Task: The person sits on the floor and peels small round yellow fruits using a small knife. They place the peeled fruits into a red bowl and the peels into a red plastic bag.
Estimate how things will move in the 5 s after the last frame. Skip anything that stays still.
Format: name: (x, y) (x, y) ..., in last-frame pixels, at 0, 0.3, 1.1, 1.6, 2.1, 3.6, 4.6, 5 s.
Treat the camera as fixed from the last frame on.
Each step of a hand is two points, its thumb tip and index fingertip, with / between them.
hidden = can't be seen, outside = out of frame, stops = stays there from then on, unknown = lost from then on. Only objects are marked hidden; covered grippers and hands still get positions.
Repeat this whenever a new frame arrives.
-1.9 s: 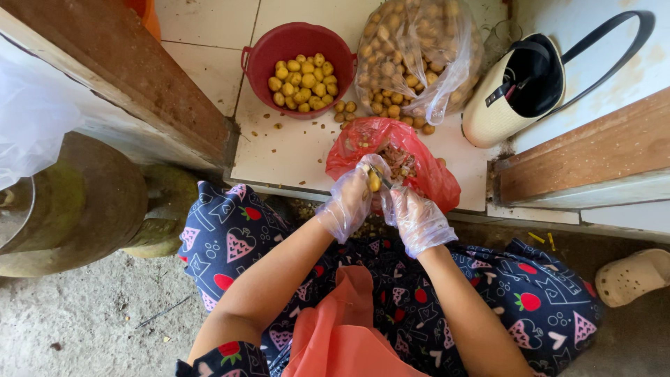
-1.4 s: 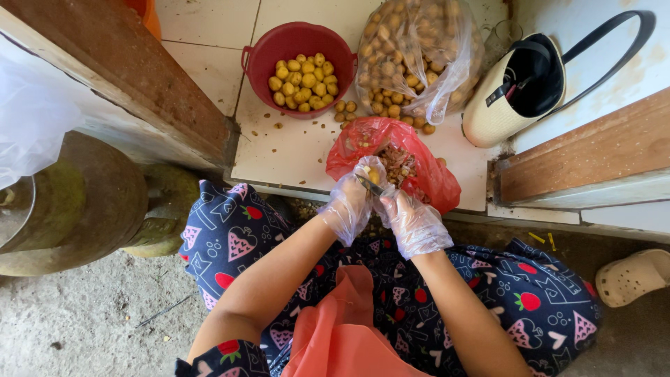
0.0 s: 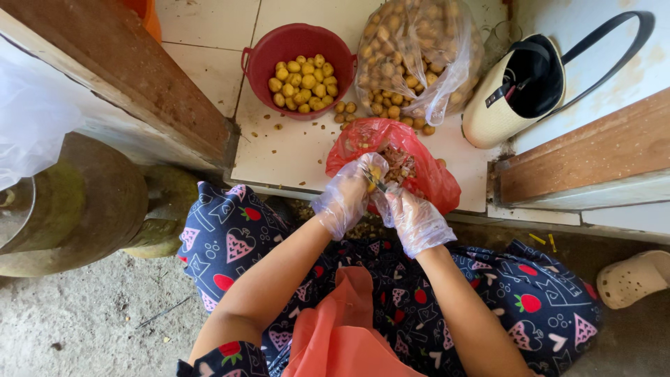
small knife: (380, 184) (380, 183) (390, 175) (378, 182) (380, 180) (382, 183) (384, 179) (378, 185)
left hand: (368, 179)/(372, 158) (363, 166)/(371, 165) (355, 156)/(370, 159) (374, 176)/(376, 160) (362, 156)/(380, 161) stops
right hand: (390, 195)/(393, 193) (390, 194)/(394, 198) (402, 186)/(402, 190) (387, 194)/(393, 197) (391, 190)/(394, 193) (391, 191)/(392, 196) (395, 191)/(396, 195) (389, 195)/(392, 196)

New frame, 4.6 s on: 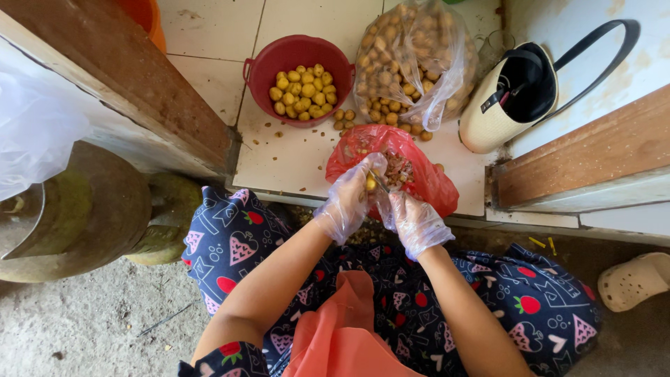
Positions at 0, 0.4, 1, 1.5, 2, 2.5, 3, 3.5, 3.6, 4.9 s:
small knife: (382, 184) (376, 190) (385, 190) (380, 188) (378, 189) (382, 186) (378, 188) (381, 188) (379, 188) (371, 193)
left hand: (365, 161)/(378, 162) (361, 162)/(373, 176) (366, 196)/(375, 176) (365, 188)/(379, 166) (369, 184)/(374, 165) (370, 166)/(385, 167) (361, 162)/(378, 167) (358, 162)/(373, 164) (359, 161)/(374, 164) (367, 164)/(374, 172)
right hand: (393, 196)/(393, 200) (386, 200)/(390, 201) (393, 196)/(397, 201) (391, 199)/(392, 198) (389, 201)/(391, 199) (393, 194)/(397, 200) (387, 200)/(396, 203) (391, 197)/(395, 200) (390, 197)/(392, 201) (382, 204)/(390, 203)

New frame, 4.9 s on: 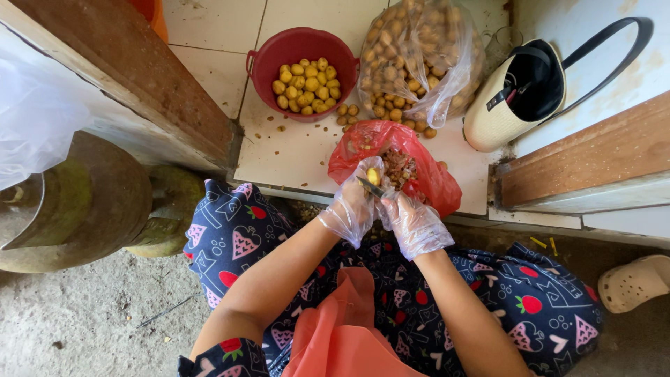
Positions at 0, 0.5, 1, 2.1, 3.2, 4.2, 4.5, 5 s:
small knife: (375, 190) (374, 191) (394, 177) (380, 186) (384, 185) (392, 180) (390, 182) (384, 183)
right hand: (386, 201)/(394, 200) (385, 202)/(398, 203) (404, 190)/(406, 192) (391, 197)/(393, 195) (395, 196)/(400, 198) (402, 188)/(409, 193) (401, 192)/(403, 195) (393, 194)/(400, 199)

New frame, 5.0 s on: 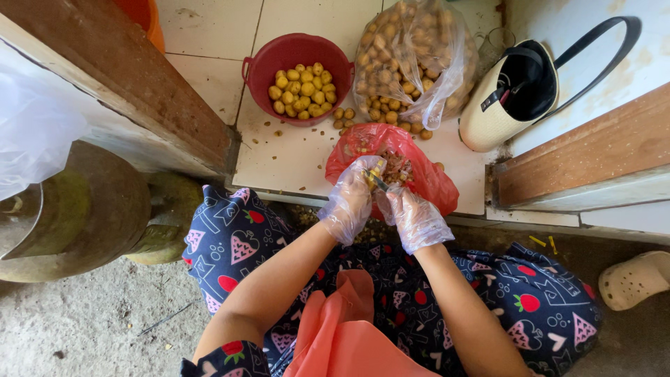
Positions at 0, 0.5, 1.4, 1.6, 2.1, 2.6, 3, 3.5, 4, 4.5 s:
left hand: (365, 166)/(382, 166) (376, 170)/(383, 169) (360, 161)/(377, 171) (366, 169)/(378, 181) (368, 166)/(381, 171) (360, 166)/(379, 168) (363, 199)/(358, 176) (365, 199)/(356, 177) (363, 169)/(375, 170) (365, 192)/(361, 165)

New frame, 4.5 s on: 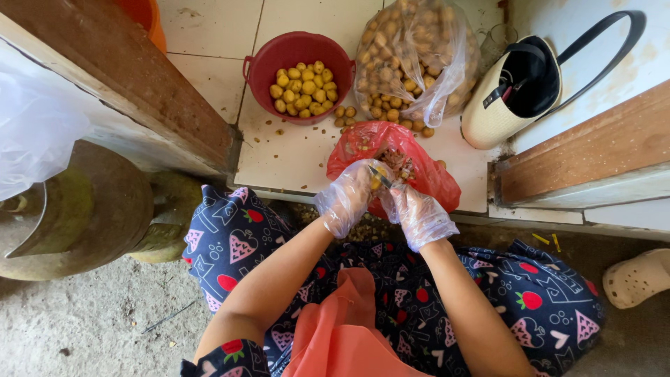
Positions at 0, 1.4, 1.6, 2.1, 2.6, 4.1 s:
left hand: (366, 189)/(361, 162) (366, 168)/(380, 169) (357, 158)/(377, 165) (375, 166)/(386, 175) (362, 163)/(379, 178) (376, 181)/(377, 172)

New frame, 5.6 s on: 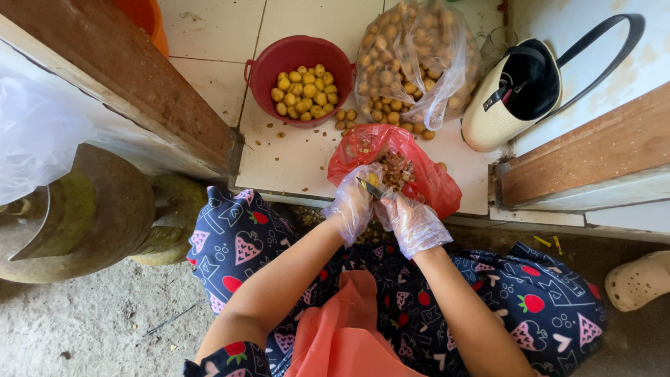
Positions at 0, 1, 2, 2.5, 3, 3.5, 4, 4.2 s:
small knife: (374, 191) (379, 183) (379, 186) (387, 183) (402, 170) (394, 173) (384, 182) (401, 171)
left hand: (368, 187)/(377, 176) (365, 173)/(371, 173) (362, 168)/(377, 165) (365, 193)/(380, 164) (364, 183)/(369, 161) (370, 157)/(385, 167) (372, 156)/(388, 171) (366, 154)/(379, 166)
right hand: (386, 201)/(391, 200) (391, 194)/(395, 197) (390, 196)/(393, 197) (395, 192)/(399, 194) (413, 181)/(414, 188) (405, 183)/(404, 188) (394, 193)/(399, 195) (411, 183)/(410, 187)

